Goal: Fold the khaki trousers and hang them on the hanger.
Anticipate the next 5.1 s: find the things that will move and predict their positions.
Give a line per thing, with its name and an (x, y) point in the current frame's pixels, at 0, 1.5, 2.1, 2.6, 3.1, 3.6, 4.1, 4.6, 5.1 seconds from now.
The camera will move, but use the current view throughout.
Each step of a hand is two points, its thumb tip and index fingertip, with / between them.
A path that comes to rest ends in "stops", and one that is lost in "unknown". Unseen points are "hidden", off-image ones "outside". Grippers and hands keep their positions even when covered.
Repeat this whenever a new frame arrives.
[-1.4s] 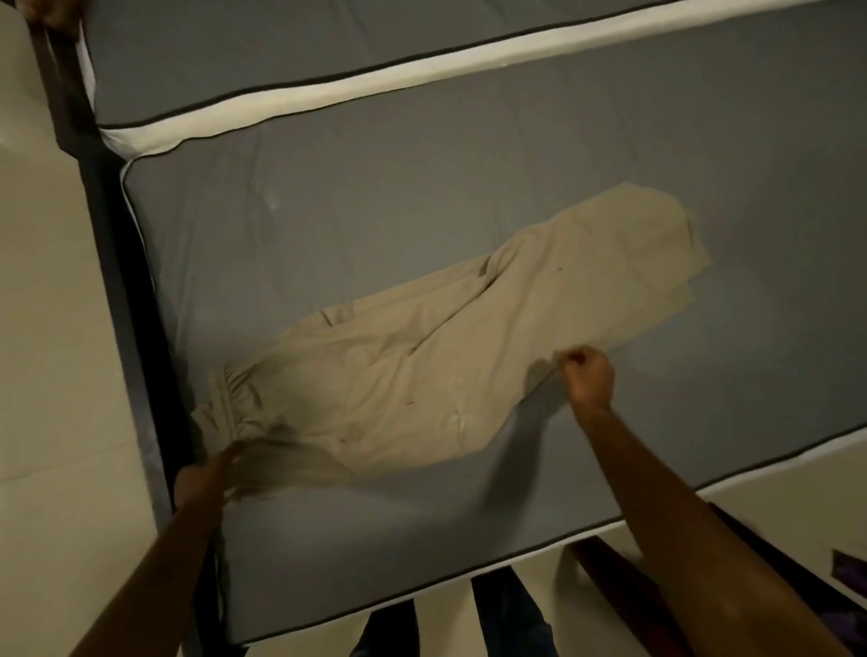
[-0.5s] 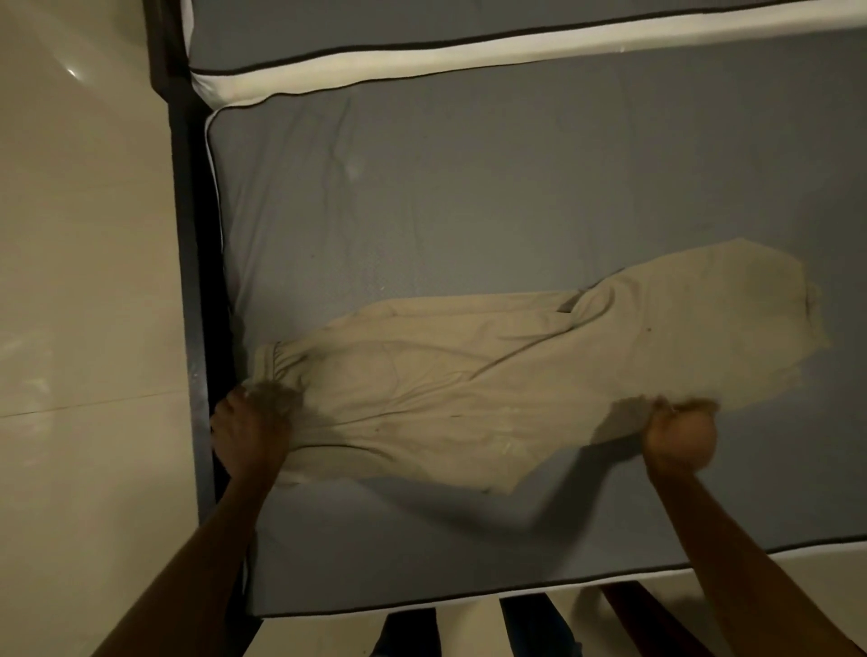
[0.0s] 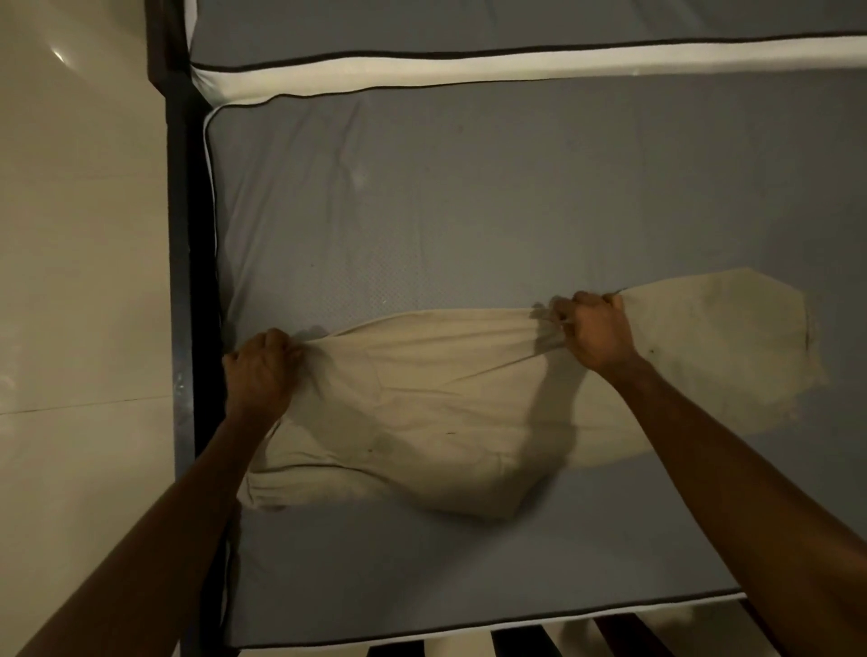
khaki trousers: (522, 393) (502, 396) (507, 390) (590, 383) (549, 377) (596, 361) (606, 370) (610, 379) (506, 388)
left hand: (293, 353)/(279, 356) (297, 440)/(260, 427) (673, 453)/(659, 410) (811, 355)/(745, 339) (697, 318)/(664, 333) (764, 312)/(768, 328) outside (736, 335)/(721, 349) (433, 366)/(419, 379)
right hand: (571, 324)/(564, 317) (632, 412)/(658, 381) (792, 374)/(804, 387) (783, 439)/(775, 418) (760, 369)/(780, 364) (811, 360)/(811, 359) outside/(830, 358) (798, 368)/(783, 354) (431, 464)/(421, 421)

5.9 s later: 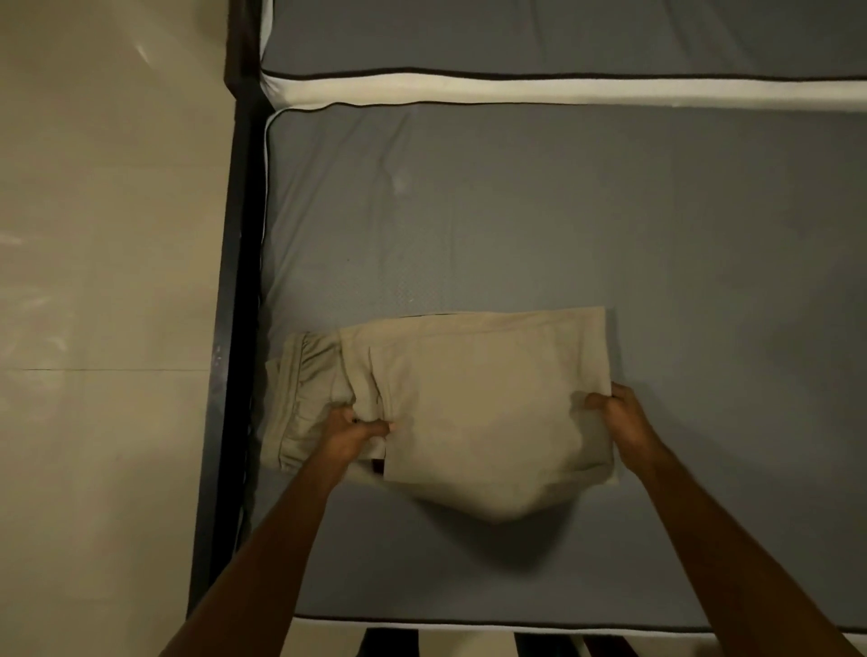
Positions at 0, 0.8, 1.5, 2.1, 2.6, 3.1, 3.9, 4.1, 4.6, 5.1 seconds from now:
khaki trousers: (454, 406) (449, 413) (570, 459) outside (491, 465) (603, 508) (532, 446) (487, 428) (491, 424) (496, 433)
left hand: (393, 434)/(382, 415) (382, 440)/(351, 424) (624, 320)/(648, 156) (792, 401)/outside (340, 598)/(360, 574) (530, 427)/(567, 412) (331, 491)/(366, 486) (295, 510)/(308, 491) (371, 447)/(345, 427) (379, 472)/(374, 410)
right hand: (580, 403)/(576, 386) (573, 429)/(571, 408) (709, 363)/(664, 361) outside (416, 651)/(398, 583) (766, 563)/(732, 495) (465, 634)/(459, 596) (407, 622)/(412, 599) (428, 548)/(444, 545) (436, 568)/(445, 559)

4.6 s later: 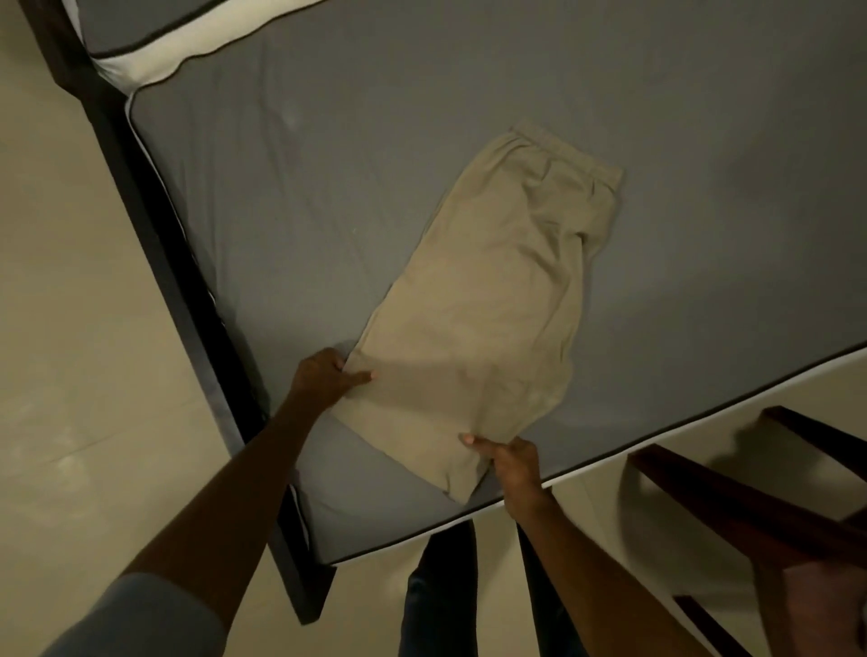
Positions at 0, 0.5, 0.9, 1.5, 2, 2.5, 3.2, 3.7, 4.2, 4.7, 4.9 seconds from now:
khaki trousers: (477, 312) (483, 316) (518, 334) outside hidden hidden hidden hidden hidden hidden hidden
left hand: (377, 380)/(347, 375) (391, 393)/(364, 345) (431, 390)/(448, 369) outside unknown
right hand: (464, 439)/(478, 432) (477, 451)/(484, 443) (564, 459)/(564, 448) outside unknown

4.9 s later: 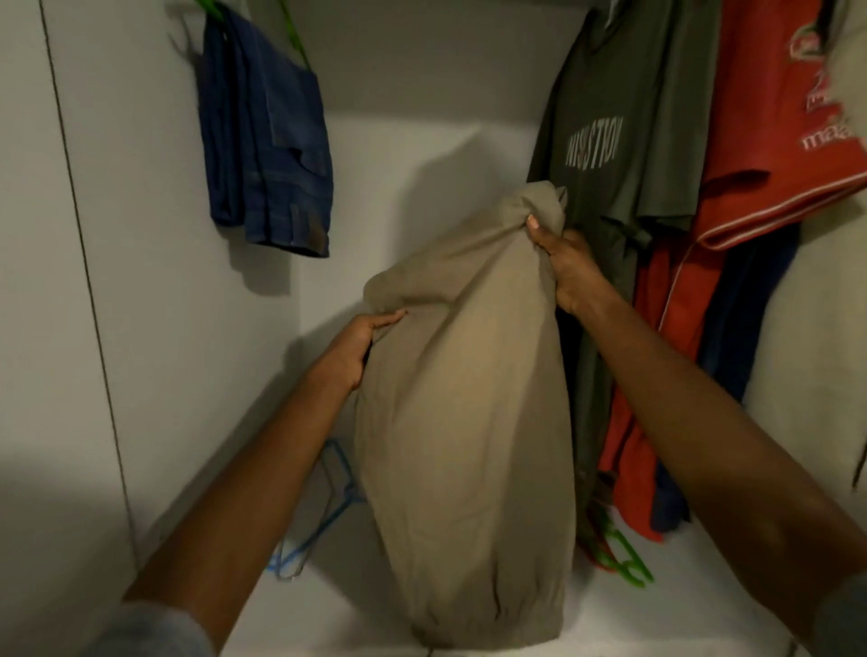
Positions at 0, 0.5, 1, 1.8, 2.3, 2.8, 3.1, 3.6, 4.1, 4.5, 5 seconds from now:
khaki trousers: (471, 413) (460, 361) (434, 559) (433, 593) (435, 611) (433, 618) (418, 621) (436, 616) (439, 616) (431, 623) (433, 635)
green plastic hanger: (616, 549) (616, 549) (616, 549) (616, 549) (616, 549) (616, 549) (616, 549) (567, 512) (504, 466) (423, 537) (432, 520)
left hand: (408, 302)/(413, 309) (391, 383)/(384, 367) (398, 593)/(382, 572) outside/(376, 653) outside outside outside outside outside outside outside
right hand: (524, 214)/(521, 218) (524, 332)/(516, 327) unknown

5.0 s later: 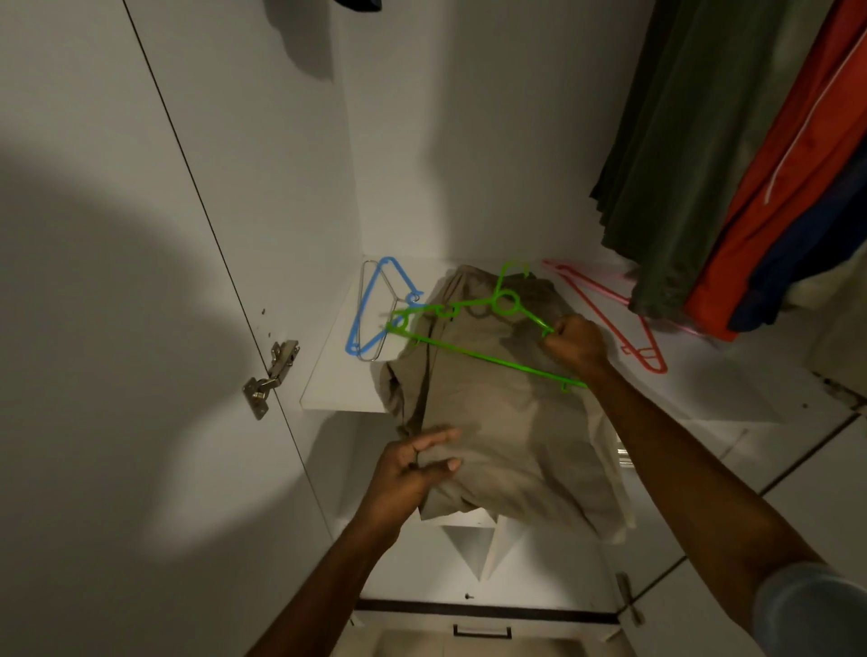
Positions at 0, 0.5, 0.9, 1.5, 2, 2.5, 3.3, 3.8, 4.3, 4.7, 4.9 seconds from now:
khaki trousers: (501, 406) (508, 382) (515, 369) (507, 382) (494, 386) (495, 399) (501, 401) (489, 401) stops
green plastic hanger: (494, 328) (587, 375) (531, 490) (489, 414) (474, 397) (473, 400) (500, 317) (477, 325) (486, 310) (489, 308) (491, 284)
left hand: (452, 465)/(452, 432) (425, 434)/(456, 396) (448, 390)/(462, 385) (358, 350)/(439, 382) (406, 408)/(412, 411) (462, 488)/(454, 478) (454, 446)/(458, 440) (437, 404)/(429, 402) (443, 381)/(431, 367) (429, 416)/(418, 402) (425, 410)/(414, 397)
right hand: (546, 339)/(553, 337) (642, 385)/(629, 393) (607, 487)/(598, 475) (547, 441)/(542, 428) (523, 425)/(526, 418) (526, 420)/(530, 411) (545, 330)/(552, 325) (523, 333)/(526, 325) (524, 323)/(527, 313) (530, 318)/(535, 307) (534, 293)/(537, 283)

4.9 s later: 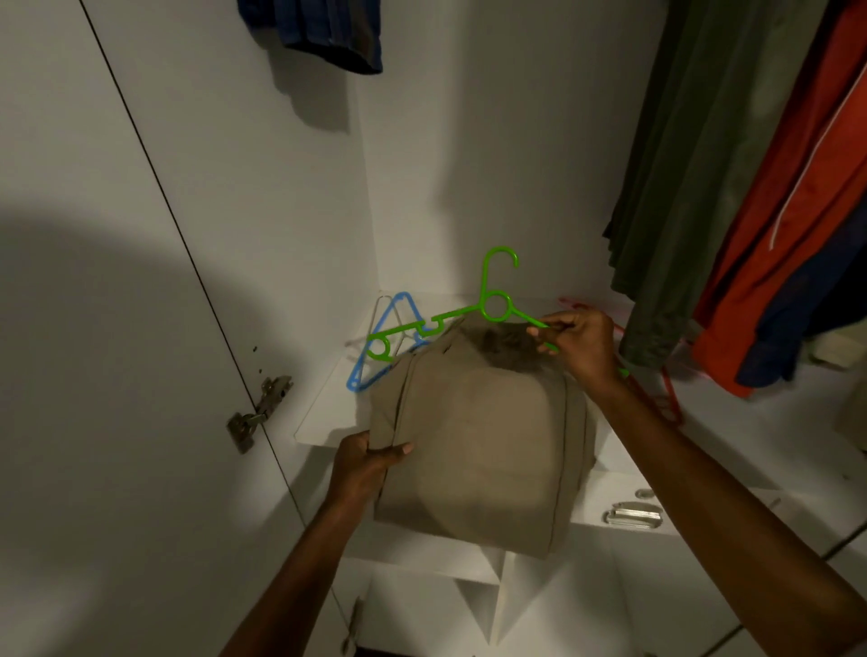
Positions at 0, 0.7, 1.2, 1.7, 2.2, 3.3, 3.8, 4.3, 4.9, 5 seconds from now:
khaki trousers: (481, 440) (479, 315) (480, 241) (502, 161) outside outside outside outside outside outside
green plastic hanger: (490, 322) (484, 132) outside outside outside outside outside outside outside outside
left hand: (412, 450)/(404, 435) (417, 312)/(397, 298) (382, 122)/(375, 102) outside outside outside outside outside (281, 162)/(228, 63) (279, 234)/(227, 146)
right hand: (531, 333)/(534, 323) (560, 149)/(566, 138) (584, 20)/(589, 11) outside outside outside outside outside (412, 85)/(445, 62) (408, 154)/(440, 127)

